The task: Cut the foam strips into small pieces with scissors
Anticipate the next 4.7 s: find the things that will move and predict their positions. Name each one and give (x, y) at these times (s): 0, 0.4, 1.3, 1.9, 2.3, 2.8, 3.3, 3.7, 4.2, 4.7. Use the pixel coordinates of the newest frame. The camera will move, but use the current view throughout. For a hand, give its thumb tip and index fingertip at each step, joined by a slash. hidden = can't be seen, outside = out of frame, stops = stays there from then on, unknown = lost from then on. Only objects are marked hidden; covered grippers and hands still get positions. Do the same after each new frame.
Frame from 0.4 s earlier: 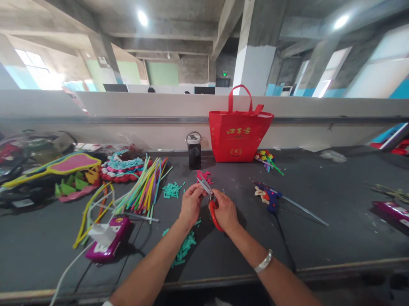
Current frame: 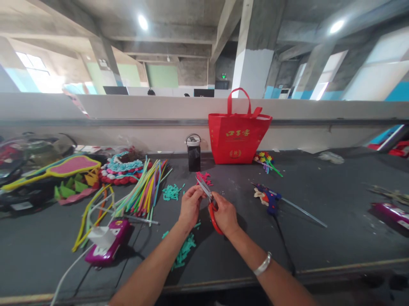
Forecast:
red-handled scissors: (211, 201) (211, 201) (217, 206) (229, 192) (233, 192) (230, 194) (212, 203) (212, 202) (212, 202) (221, 197)
small teal foam piece: (202, 188) (204, 190) (208, 192) (214, 197) (217, 200) (215, 196) (202, 189) (203, 188) (202, 187) (201, 184)
left hand: (204, 190)/(204, 191) (207, 193)/(206, 194) (211, 195)/(212, 197) (214, 200)/(214, 202) (212, 200)/(213, 201) (213, 201)/(213, 202) (204, 190)/(204, 193) stops
right hand: (214, 204)/(210, 194) (214, 205)/(210, 193) (219, 212)/(217, 202) (217, 194)/(219, 183) (220, 195)/(223, 186) (220, 194)/(221, 187) (215, 208)/(212, 193) (215, 207)/(211, 195) (216, 207)/(211, 199) (219, 199)/(218, 194)

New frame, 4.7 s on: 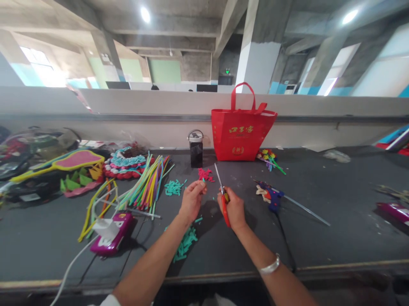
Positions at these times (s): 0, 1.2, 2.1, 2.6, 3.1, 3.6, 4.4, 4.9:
red-handled scissors: (222, 193) (225, 191) (225, 193) (227, 193) (235, 188) (230, 190) (229, 192) (217, 193)
small teal foam piece: (199, 219) (199, 219) (208, 202) (217, 194) (222, 195) (217, 199) (208, 187) (202, 182)
left hand: (205, 184)/(205, 187) (179, 188)/(179, 189) (206, 204)/(207, 205) (217, 196)/(213, 191) (216, 205)/(216, 196) (219, 199)/(217, 200) (208, 190)/(207, 192) (203, 185)/(202, 187)
right hand: (221, 195)/(220, 190) (224, 194)/(225, 188) (222, 194)/(223, 186) (219, 194)/(220, 185) (225, 190)/(227, 183) (220, 193)/(222, 184) (222, 192)/(221, 187) (219, 197)/(216, 185)

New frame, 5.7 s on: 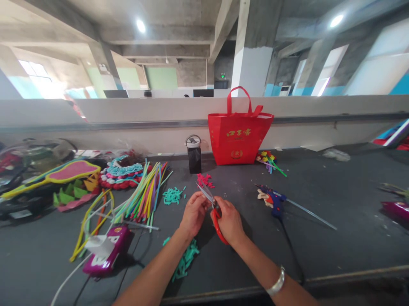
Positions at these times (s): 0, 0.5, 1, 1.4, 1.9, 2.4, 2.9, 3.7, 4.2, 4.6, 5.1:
red-handled scissors: (214, 207) (214, 207) (215, 207) (215, 205) (225, 200) (226, 201) (230, 197) (230, 197) (225, 199) (216, 205) (215, 205)
small teal foam piece: (206, 196) (206, 196) (206, 195) (206, 194) (205, 195) (215, 205) (217, 205) (219, 206) (210, 196) (202, 193) (203, 195)
left hand: (206, 196)/(206, 196) (206, 196)/(205, 196) (206, 197)/(205, 196) (207, 197)/(207, 198) (206, 198)/(204, 202) (215, 208)/(215, 210) (217, 207)/(217, 203) (215, 209)/(216, 208) (212, 201)/(211, 200) (204, 196)/(203, 196) (205, 199)/(205, 199)
right hand: (217, 211)/(213, 199) (217, 212)/(213, 199) (219, 211)/(213, 200) (218, 211)/(212, 199) (222, 202)/(222, 192) (219, 204)/(219, 191) (223, 200)/(223, 190) (223, 200)/(223, 189) (221, 202)/(222, 191) (220, 209)/(214, 198) (219, 209)/(214, 199)

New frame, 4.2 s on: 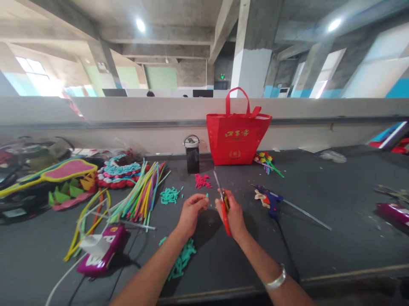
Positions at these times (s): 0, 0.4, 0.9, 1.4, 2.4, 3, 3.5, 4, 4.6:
red-handled scissors: (222, 199) (213, 205) (212, 205) (212, 205) (212, 206) (221, 199) stops
small teal foam piece: (207, 196) (199, 192) (200, 195) (201, 194) (201, 192) (207, 197) (214, 205) (216, 204) (205, 194)
left hand: (209, 201)/(208, 200) (201, 195)/(200, 196) (202, 199)/(202, 199) (202, 196)/(202, 196) (202, 196)/(202, 197) (208, 201)/(208, 203) (214, 207)/(214, 209) (214, 205)/(214, 204) (207, 200)/(207, 199)
right hand: (218, 202)/(219, 191) (217, 209)/(211, 198) (216, 209)/(211, 199) (216, 210)/(211, 200) (217, 210)/(211, 200) (219, 201)/(219, 191) (218, 203)/(216, 192) (220, 201)/(219, 191) (221, 202)/(220, 192)

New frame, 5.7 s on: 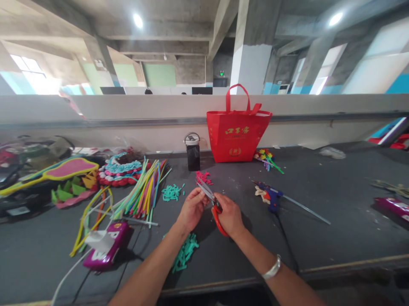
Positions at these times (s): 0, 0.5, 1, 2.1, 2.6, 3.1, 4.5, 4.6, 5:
red-handled scissors: (214, 201) (223, 196) (228, 196) (231, 191) (216, 198) (215, 199) (225, 196) (220, 196) (214, 202)
small teal foam piece: (204, 190) (206, 190) (217, 202) (214, 195) (205, 187) (204, 189) (211, 193) (207, 190) (203, 190)
left hand: (205, 193)/(205, 194) (207, 194)/(207, 197) (216, 204)/(215, 205) (213, 199)/(213, 200) (203, 190)/(203, 191) (205, 192)/(205, 191) (212, 198)/(211, 198) (208, 194)/(208, 194) (204, 191)/(204, 193)
right hand: (219, 207)/(212, 196) (220, 199)/(219, 190) (221, 198)/(220, 188) (225, 195)/(226, 186) (220, 205)/(215, 193) (218, 203)/(215, 193) (221, 199)/(220, 189) (220, 202)/(218, 190) (217, 208)/(212, 195)

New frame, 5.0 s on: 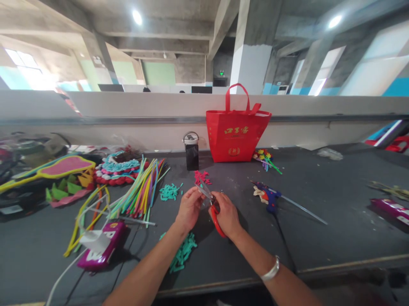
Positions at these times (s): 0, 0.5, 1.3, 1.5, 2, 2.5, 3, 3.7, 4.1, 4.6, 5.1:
red-handled scissors: (212, 201) (211, 202) (216, 200) (213, 201) (214, 201) (221, 194) (227, 194) (224, 196) (213, 201) stops
small teal foam piece: (201, 190) (201, 189) (201, 188) (201, 189) (203, 189) (212, 198) (215, 201) (205, 190) (201, 189) stops
left hand: (202, 191)/(203, 193) (202, 192)/(202, 194) (202, 192)/(202, 194) (202, 192)/(202, 193) (204, 193)/(203, 194) (210, 201)/(211, 203) (212, 201)/(215, 202) (207, 195)/(206, 195) (202, 190)/(202, 193) stops
right hand: (215, 208)/(210, 195) (214, 208)/(209, 197) (216, 203)/(214, 193) (215, 206)/(211, 195) (215, 203)/(212, 195) (215, 199)/(218, 188) (220, 197)/(220, 188) (220, 198)/(219, 189) (215, 206)/(211, 194) stops

